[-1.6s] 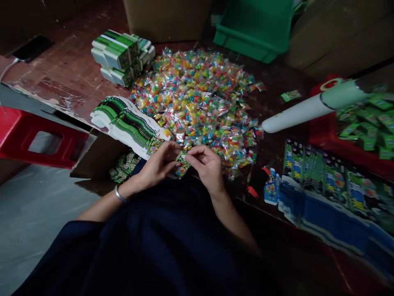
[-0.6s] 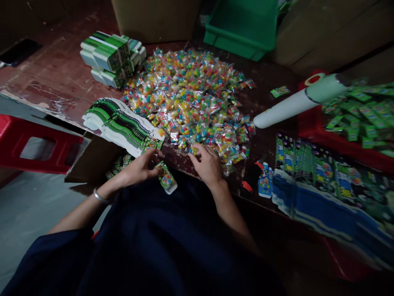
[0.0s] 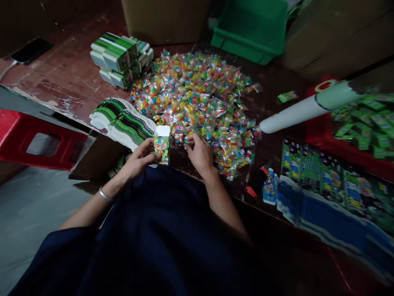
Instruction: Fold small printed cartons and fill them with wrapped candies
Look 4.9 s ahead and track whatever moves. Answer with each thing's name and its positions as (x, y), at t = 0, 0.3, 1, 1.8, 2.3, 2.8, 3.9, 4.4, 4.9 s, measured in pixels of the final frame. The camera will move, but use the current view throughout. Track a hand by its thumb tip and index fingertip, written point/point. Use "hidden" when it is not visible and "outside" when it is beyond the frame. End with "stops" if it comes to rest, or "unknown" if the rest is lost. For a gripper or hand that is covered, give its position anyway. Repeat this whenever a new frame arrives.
small green printed carton: (161, 147) (176, 154) (183, 155) (180, 163) (177, 165) (101, 171) hidden hidden hidden
small green printed carton: (154, 146) (154, 146) (154, 146) (154, 146) (154, 146) (156, 152) (177, 169) (183, 155) (183, 167)
clear packet of colorful candies: (188, 142) (197, 143) hidden hidden hidden hidden hidden hidden hidden
left hand: (163, 155)/(164, 143) (176, 162)/(173, 155) (183, 162)/(178, 145) (183, 164)/(175, 150) (178, 164)/(180, 152) (122, 149)/(121, 139) (182, 179)/(189, 167) (183, 158)/(176, 148) (187, 170)/(183, 157)
right hand: (186, 145)/(186, 138) (202, 138)/(202, 133) (197, 150)/(186, 144) (183, 153)/(187, 153) (187, 150)/(183, 157) (153, 168)/(154, 156) (179, 172)/(185, 170) (186, 156)/(187, 165) (191, 155)/(189, 159)

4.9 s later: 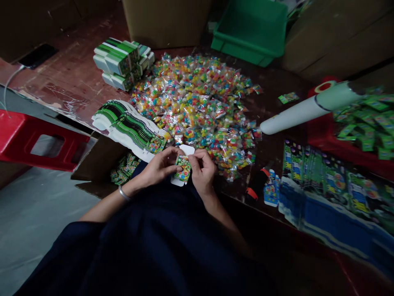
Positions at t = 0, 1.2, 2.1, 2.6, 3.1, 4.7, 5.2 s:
small green printed carton: (182, 167) (175, 167) (185, 161) (185, 159) (184, 162) hidden hidden
left hand: (186, 171)/(182, 158) (177, 164)/(170, 156) (185, 169)/(182, 162) (184, 167)/(184, 159) (187, 168)/(184, 153) (130, 151)/(130, 142) (159, 137)/(166, 150)
right hand: (190, 156)/(189, 159) (201, 155)/(199, 150) (200, 144)/(203, 147) (192, 147)/(192, 152) (190, 156)/(189, 154) (152, 163)/(154, 153) (173, 164)/(167, 164)

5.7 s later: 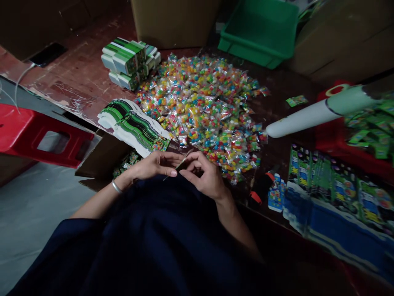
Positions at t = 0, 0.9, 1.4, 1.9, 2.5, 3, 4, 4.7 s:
small green printed carton: (181, 164) (185, 162) (184, 168) (184, 168) (165, 157) (173, 151) (184, 154) (184, 164)
clear packet of colorful candies: hidden hidden hidden hidden (182, 140) (192, 141) hidden hidden
left hand: (181, 176)/(189, 164) (187, 164)/(185, 149) (189, 166)/(179, 152) (185, 168)/(188, 152) (162, 150)/(152, 141) (171, 162)/(173, 153) (186, 163)/(181, 142) (187, 167)/(179, 151)
right hand: (180, 170)/(183, 161) (190, 157)/(192, 149) (190, 156)/(193, 156) (189, 153)/(192, 157) (176, 144)/(176, 140) (202, 136)/(198, 137) (190, 155)/(191, 142) (188, 154)/(191, 155)

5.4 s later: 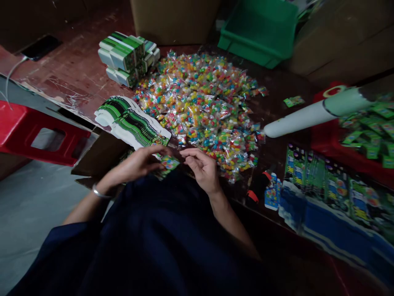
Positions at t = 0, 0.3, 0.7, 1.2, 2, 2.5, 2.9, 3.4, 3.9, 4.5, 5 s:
small green printed carton: (167, 165) (110, 166) hidden hidden hidden hidden hidden hidden hidden hidden hidden
small green printed carton: (160, 141) (159, 146) (163, 143) (183, 153) (175, 174) (175, 161) (187, 160) (192, 171) (188, 171) (187, 175) (191, 158)
left hand: (165, 165)/(169, 157) (130, 150)/(131, 140) (155, 143)/(153, 150) (178, 151)/(175, 157) (186, 184)/(194, 174) (186, 166)/(187, 165) (190, 165)/(183, 146) (192, 171)/(187, 160) (185, 170)/(186, 157) (186, 169)/(183, 161) (185, 167)/(185, 157)
right hand: (184, 157)/(180, 155) (154, 164)/(156, 154) (172, 158)/(167, 159) (179, 168)/(177, 160) (190, 174)/(194, 164) (189, 168)/(193, 161) (194, 158)/(196, 151) (195, 160)/(198, 161) (191, 158)/(194, 160) (205, 164)/(204, 161) (237, 155)/(233, 156)

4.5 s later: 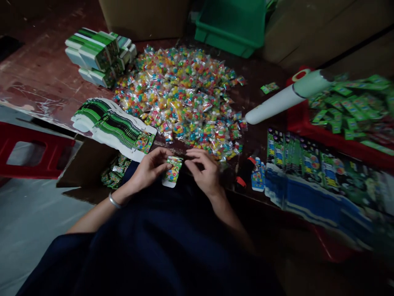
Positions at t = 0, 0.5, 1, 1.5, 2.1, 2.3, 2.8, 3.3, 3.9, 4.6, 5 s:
small green printed carton: (173, 171) (175, 154) (185, 157) (181, 154) (179, 163) (177, 162) (171, 166) hidden hidden hidden hidden
small green printed carton: (144, 141) (144, 141) (144, 141) (144, 141) (144, 141) (144, 141) (144, 141) (143, 144) (155, 148) (171, 173) (169, 172)
clear packet of colorful candies: hidden (217, 148) (204, 149) hidden hidden hidden hidden hidden hidden hidden hidden
left hand: (174, 165)/(170, 158) (173, 163)/(173, 154) (180, 164)/(181, 157) (181, 164)/(178, 140) (181, 166)/(172, 150) (177, 165)/(173, 149) (170, 167)/(174, 155) (122, 157)/(124, 152) (152, 141)/(162, 148) (174, 183)/(185, 170) (172, 184)/(183, 173)
right hand: (192, 158)/(191, 155) (222, 145)/(219, 147) (216, 144)/(213, 146) (189, 155)/(189, 143) (183, 153)/(187, 154) (181, 152)/(184, 152) (183, 154)/(177, 158) (141, 160)/(142, 149) (163, 169)/(156, 169) (172, 170)/(181, 170) (178, 180)/(177, 171)

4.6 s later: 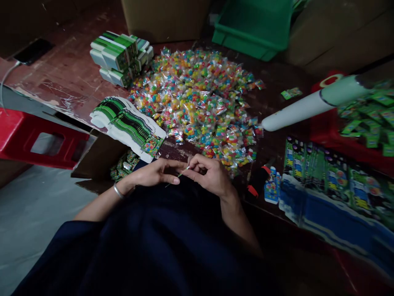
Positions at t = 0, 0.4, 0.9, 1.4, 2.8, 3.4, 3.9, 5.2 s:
small green printed carton: (179, 173) (177, 173) (181, 167) (185, 157) (188, 167) (183, 174) (183, 159) (193, 162)
left hand: (183, 184)/(194, 172) (180, 185)/(192, 174) (185, 177)/(189, 173) (188, 158)/(180, 145) (188, 166)/(190, 150) (186, 168)/(179, 160) (176, 165)/(177, 160) (195, 166)/(193, 154)
right hand: (181, 171)/(190, 171) (186, 181)/(186, 173) (183, 179)/(184, 171) (192, 154)/(192, 152) (193, 152)/(196, 156) (206, 152)/(205, 151) (217, 137)/(213, 140) (198, 154)/(196, 155)

